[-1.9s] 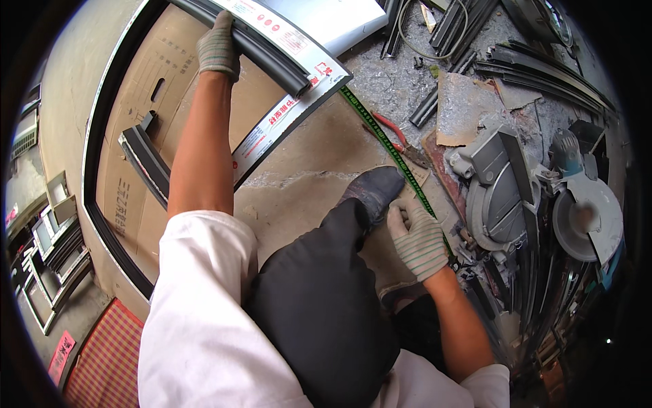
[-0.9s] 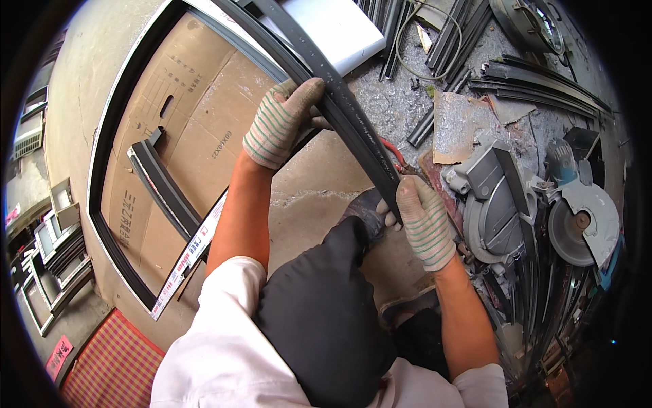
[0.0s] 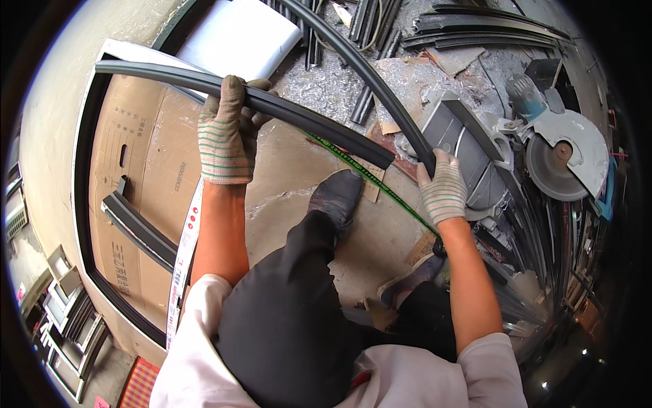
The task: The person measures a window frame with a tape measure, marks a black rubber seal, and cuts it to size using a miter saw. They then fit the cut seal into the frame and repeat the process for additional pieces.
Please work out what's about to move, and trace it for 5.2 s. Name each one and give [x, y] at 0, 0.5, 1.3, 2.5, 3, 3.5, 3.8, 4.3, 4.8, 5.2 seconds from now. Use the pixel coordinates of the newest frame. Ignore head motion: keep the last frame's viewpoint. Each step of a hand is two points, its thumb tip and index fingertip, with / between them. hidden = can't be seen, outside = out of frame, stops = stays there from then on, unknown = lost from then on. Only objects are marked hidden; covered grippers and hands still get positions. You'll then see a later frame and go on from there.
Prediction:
black rubber seal strip: [250, 97] [264, 91] [161, 96] [168, 94] [173, 88] [175, 88] [174, 92] [176, 89] [172, 87] [192, 77]
black rubber seal strip: [359, 63] [323, 76] stops
left hand: [232, 81]/[243, 84] [268, 79]/[277, 82] [155, 80]/[162, 84] [156, 76]/[166, 79] [162, 67]/[165, 75] [161, 66]/[166, 78] [159, 73]/[168, 77] [161, 69]/[168, 77] [158, 72]/[167, 82] [167, 49]/[184, 53]
right hand: [421, 165]/[437, 150] [404, 165]/[396, 158] [343, 199]/[342, 189] [347, 200]/[346, 193] [351, 201]/[351, 193] [350, 203]/[350, 194] [353, 201]/[353, 193] [353, 204]/[353, 196] [353, 204]/[352, 195] [326, 192]/[345, 147]

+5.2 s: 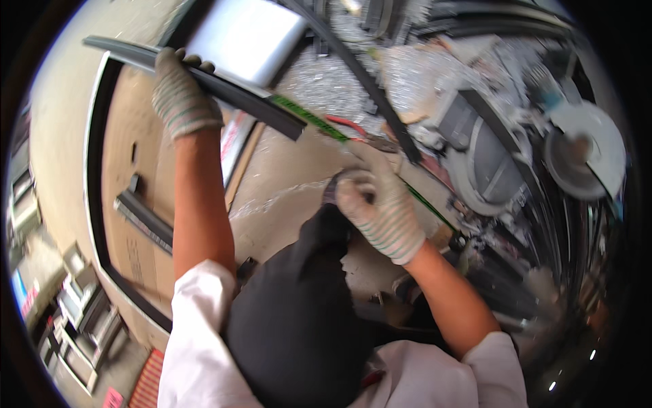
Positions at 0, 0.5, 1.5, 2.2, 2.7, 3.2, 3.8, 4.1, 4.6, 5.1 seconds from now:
black rubber seal strip: [194, 76] [407, 76] [436, 80] [435, 78] [436, 80] [438, 85] [435, 80] stops
miter saw with teal handle: [562, 151] [562, 151] [562, 151] [562, 151] [559, 173] [553, 197] [537, 198] stops
left hand: [165, 51]/[183, 53] [379, 61]/[357, 53] [445, 97]/[431, 81] [448, 98]/[428, 78] [446, 97]/[426, 77] [449, 104]/[432, 84] [447, 99]/[428, 76] stops
right hand: [334, 188]/[353, 140] [462, 180]/[447, 177] [542, 228]/[536, 222] unknown

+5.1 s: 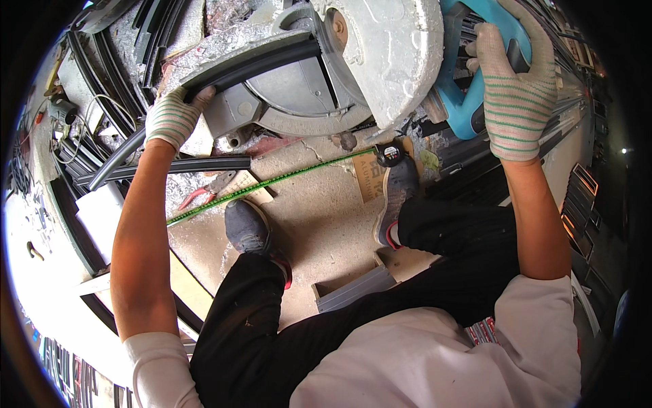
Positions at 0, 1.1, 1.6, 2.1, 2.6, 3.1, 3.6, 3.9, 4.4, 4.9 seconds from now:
right hand: [487, 29]/[502, 3] [486, 32]/[498, 3] [485, 40]/[498, 12] [485, 42]/[500, 15] [480, 42]/[495, 17] [477, 45]/[494, 21] [472, 50]/[492, 27] [472, 55]/[492, 31] [470, 62]/[491, 38] [464, 70]/[485, 45]

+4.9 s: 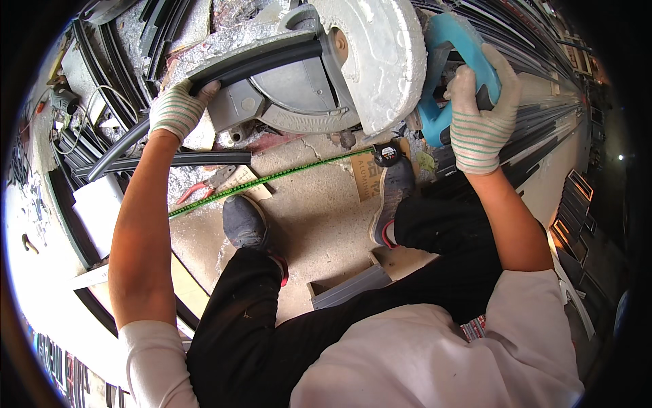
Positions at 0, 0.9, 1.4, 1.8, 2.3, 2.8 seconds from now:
black rubber seal strip: [196, 86] [199, 86] [153, 130] [109, 245] [141, 270] [142, 276]
miter saw with teal handle: [354, 63] [355, 64] [366, 29] [378, 13] outside outside
left hand: [217, 85]/[197, 83] [220, 84]/[198, 85] [173, 111]/[154, 125] [94, 253]/[102, 259] [129, 278]/[134, 274] [130, 278]/[141, 277]
right hand: [461, 72]/[482, 49] [456, 80]/[479, 61] [482, 15]/[497, 2] outside unknown

